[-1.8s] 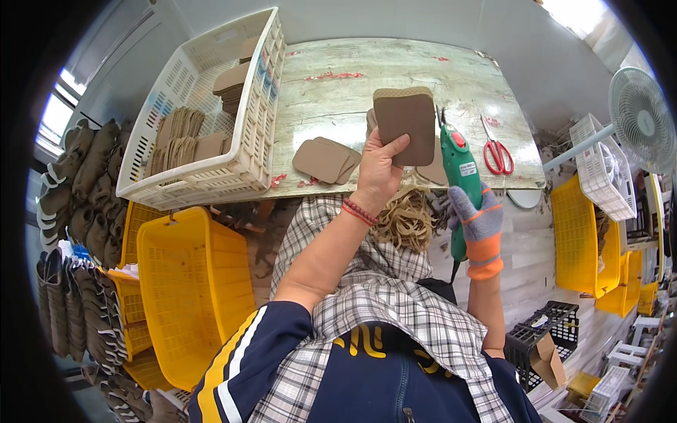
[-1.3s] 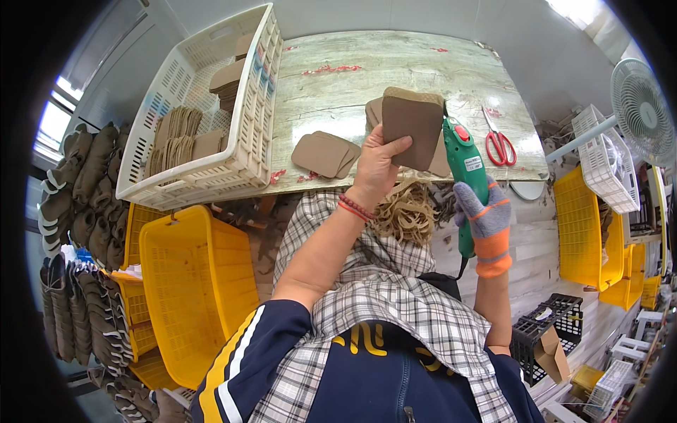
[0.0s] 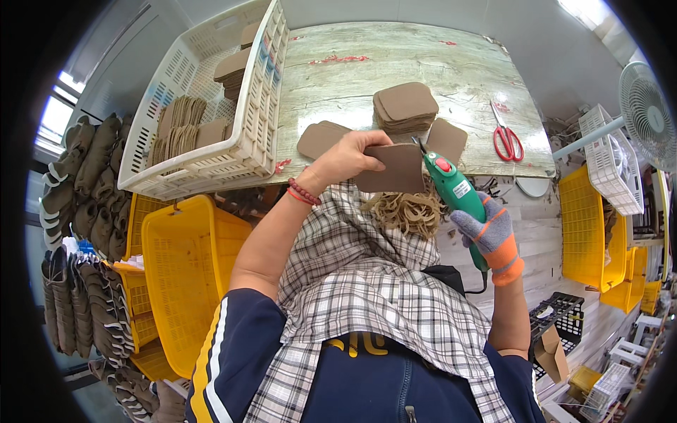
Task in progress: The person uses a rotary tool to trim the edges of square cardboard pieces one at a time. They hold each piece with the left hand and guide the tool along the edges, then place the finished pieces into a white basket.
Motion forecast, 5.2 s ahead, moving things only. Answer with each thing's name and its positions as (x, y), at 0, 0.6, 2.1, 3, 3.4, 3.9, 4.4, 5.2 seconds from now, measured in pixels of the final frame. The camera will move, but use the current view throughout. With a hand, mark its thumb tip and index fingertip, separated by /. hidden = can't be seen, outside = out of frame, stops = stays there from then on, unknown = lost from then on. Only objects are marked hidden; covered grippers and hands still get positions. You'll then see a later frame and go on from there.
green electric trimming tool: (456, 189) (451, 197) (454, 189) (464, 164) (464, 163) (475, 148) (481, 164) (461, 181)
brown square cardboard piece: (389, 168) (378, 163) (327, 139) stops
brown square cardboard piece: (406, 100) (406, 100) (406, 100) (395, 84) (403, 91) (426, 113) (418, 120) (403, 162)
left hand: (381, 167)/(392, 153) (376, 156)/(376, 145) (378, 101)/(370, 81) (394, 87)/(386, 78) (404, 96)/(396, 83) (425, 119)/(423, 105) (410, 126)/(412, 110) (394, 163)/(401, 147)
right hand: (452, 215)/(459, 201) (451, 223)/(455, 212) (447, 207)/(454, 200) (453, 185)/(461, 178) (451, 185)/(460, 176) (461, 170)/(470, 163) (474, 189)/(478, 179) (455, 203)/(461, 194)

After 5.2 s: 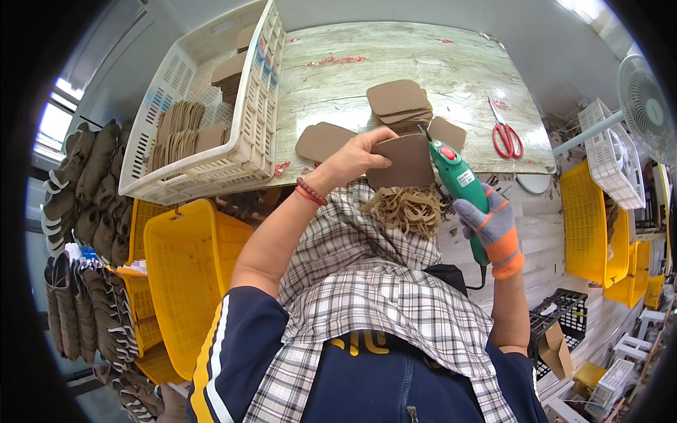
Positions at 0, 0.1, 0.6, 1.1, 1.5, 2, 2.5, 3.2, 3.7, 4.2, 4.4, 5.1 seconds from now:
green electric trimming tool: (460, 180) (459, 181) (448, 195) (434, 196) (423, 189) (450, 185) (459, 180) (463, 163) (467, 157) (481, 146) (484, 151) (467, 176)
brown square cardboard piece: (401, 162) (393, 160) (379, 157) (377, 174) (375, 193) (325, 140) stops
brown square cardboard piece: (397, 97) (397, 97) (397, 97) (397, 97) (397, 97) (397, 97) (400, 73) (399, 76) (413, 88) (434, 110) (432, 112) (410, 144)
left hand: (392, 164)/(399, 146) (384, 155)/(383, 141) (375, 140)/(377, 136) (385, 159)/(390, 153) (387, 179)/(391, 173) (370, 104)/(357, 81) (383, 93)/(372, 86) (396, 89)/(395, 81) (412, 102)/(407, 92) (428, 125)/(425, 108) (423, 127)/(420, 110) (400, 152)/(407, 133)
right hand: (454, 202)/(461, 193) (454, 205)/(460, 196) (443, 218)/(452, 205) (431, 220)/(440, 203) (420, 213)/(429, 196) (443, 205)/(452, 199) (452, 198)/(459, 192) (453, 182)/(461, 179) (453, 178)/(463, 170) (470, 167)/(474, 166) (475, 172)/(478, 167) (460, 200)/(468, 188)

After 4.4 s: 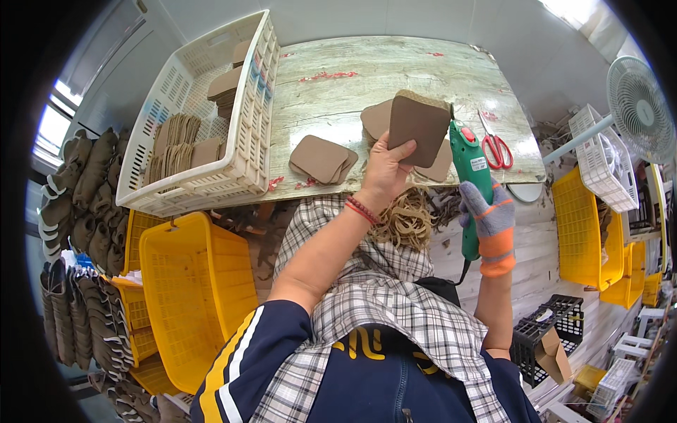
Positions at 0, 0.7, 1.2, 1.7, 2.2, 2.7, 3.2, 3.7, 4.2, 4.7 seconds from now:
green electric trimming tool: (472, 164) (455, 189) (454, 196) (450, 203) (437, 208) (426, 201) (442, 196) (449, 190) (444, 175) (447, 173)
brown square cardboard piece: (418, 129) (399, 160) (381, 158) (379, 164) (376, 182) (379, 205) (312, 157) stops
brown square cardboard piece: (378, 119) (378, 119) (378, 119) (378, 119) (378, 119) (378, 119) (378, 119) (397, 113) (355, 105) (375, 121)
left hand: (412, 142)/(410, 125) (390, 166)/(397, 148) (371, 152)/(369, 138) (372, 154)/(373, 143) (378, 171)/(380, 160) (386, 194)/(392, 181) (351, 124)/(342, 102) (386, 129)/(377, 107) (374, 113)/(367, 104) (396, 128)/(390, 113)
right hand: (463, 185)/(466, 180) (448, 212)/(457, 201) (450, 218)/(455, 212) (447, 227)/(453, 218) (436, 234)/(443, 219) (424, 226)/(431, 212) (439, 216)/(445, 212) (443, 210)/(449, 206) (435, 196)/(444, 191) (436, 193)/(445, 185)

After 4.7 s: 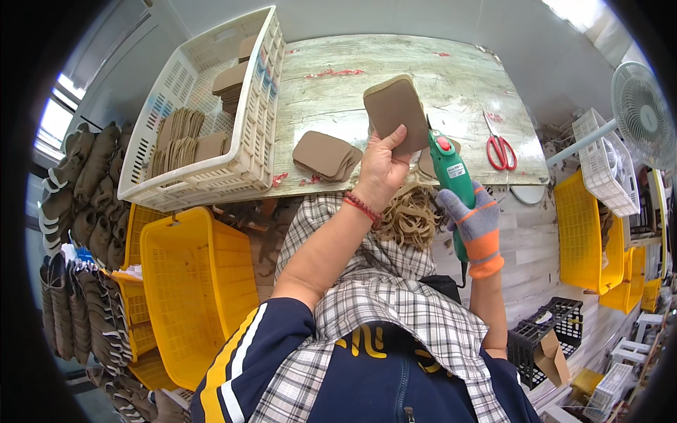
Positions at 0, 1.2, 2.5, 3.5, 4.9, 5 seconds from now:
green electric trimming tool: (453, 172) (457, 196) (440, 204) (423, 204) (454, 175) (455, 174)
brown square cardboard piece: (398, 115) (396, 154) (371, 169) (377, 204) (318, 151) (318, 151)
brown square cardboard piece: (400, 117) (400, 117) (400, 117) (400, 117) (386, 98) (388, 99)
left hand: (402, 126)/(397, 111) (386, 165)/(395, 142) (366, 156)/(368, 148) (383, 199)/(389, 191) (388, 108)/(381, 99) (392, 109)/(386, 99)
right hand: (441, 193)/(450, 184) (451, 220)/(463, 205) (439, 227)/(445, 216) (422, 228)/(427, 216) (444, 196)/(453, 188) (444, 194)/(452, 187)

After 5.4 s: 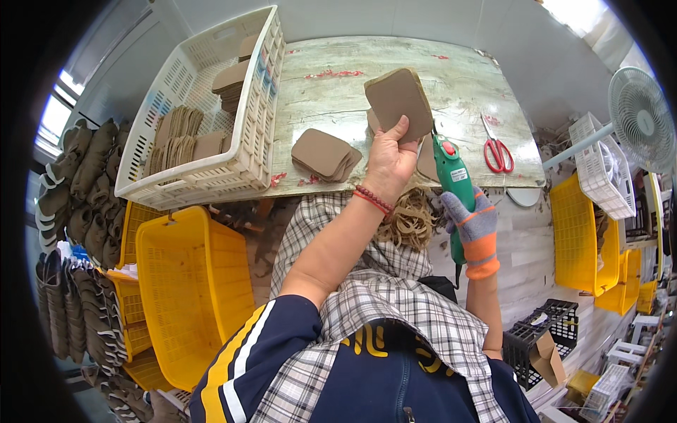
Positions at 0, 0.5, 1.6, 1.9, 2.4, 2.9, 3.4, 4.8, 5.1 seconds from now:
green electric trimming tool: (455, 176) (464, 167) (453, 192) (450, 193) (441, 204) (429, 203) (424, 191) (453, 176) (448, 172)
brown square cardboard piece: (400, 106) (417, 129) (402, 169) (390, 175) (372, 167) (376, 185) (367, 188) (319, 151) (319, 151)
brown square cardboard piece: hidden (395, 122) (395, 122) (395, 122) (395, 122) (395, 122) (395, 122) (383, 101) (389, 102)
left hand: (403, 116)/(395, 103) (420, 141)/(416, 126) (387, 177)/(396, 160) (378, 176)/(387, 161) (368, 152)/(369, 144) (379, 174)/(383, 164) (369, 175)/(375, 165) (381, 108)/(381, 102) (386, 109)/(389, 103)
right hand: (444, 195)/(452, 192) (453, 187)/(459, 183) (445, 215)/(454, 204) (444, 216)/(450, 207) (438, 228)/(443, 219) (428, 227)/(434, 219) (421, 214)/(428, 204) (444, 195)/(450, 192) (440, 191)/(446, 189)

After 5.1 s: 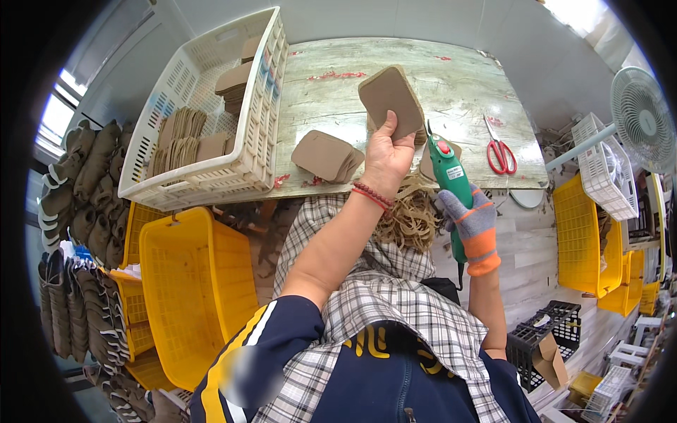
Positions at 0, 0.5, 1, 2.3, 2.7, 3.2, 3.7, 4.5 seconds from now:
green electric trimming tool: (451, 173) (460, 164) (470, 168) (444, 205) (435, 205) (416, 190) (449, 193) (473, 201)
brown square cardboard piece: (391, 104) (413, 124) (412, 133) (373, 169) (377, 181) (371, 201) (319, 153) (319, 153)
brown square cardboard piece: hidden (389, 119) (389, 119) (389, 119) (389, 119) (389, 119) (389, 119) (417, 116)
left hand: (388, 111)/(391, 105) (410, 134)/(412, 124) (405, 143)/(405, 131) (366, 151)/(368, 145) (376, 165)/(379, 158) (373, 180)/(379, 172) (374, 117)/(369, 91) (391, 116)/(398, 109)
right hand: (442, 193)/(448, 190) (449, 184)/(456, 181) (463, 189)/(468, 185) (445, 228)/(449, 221) (436, 229)/(440, 222) (419, 216)/(423, 205) (445, 212)/(450, 208) (466, 216)/(470, 218)

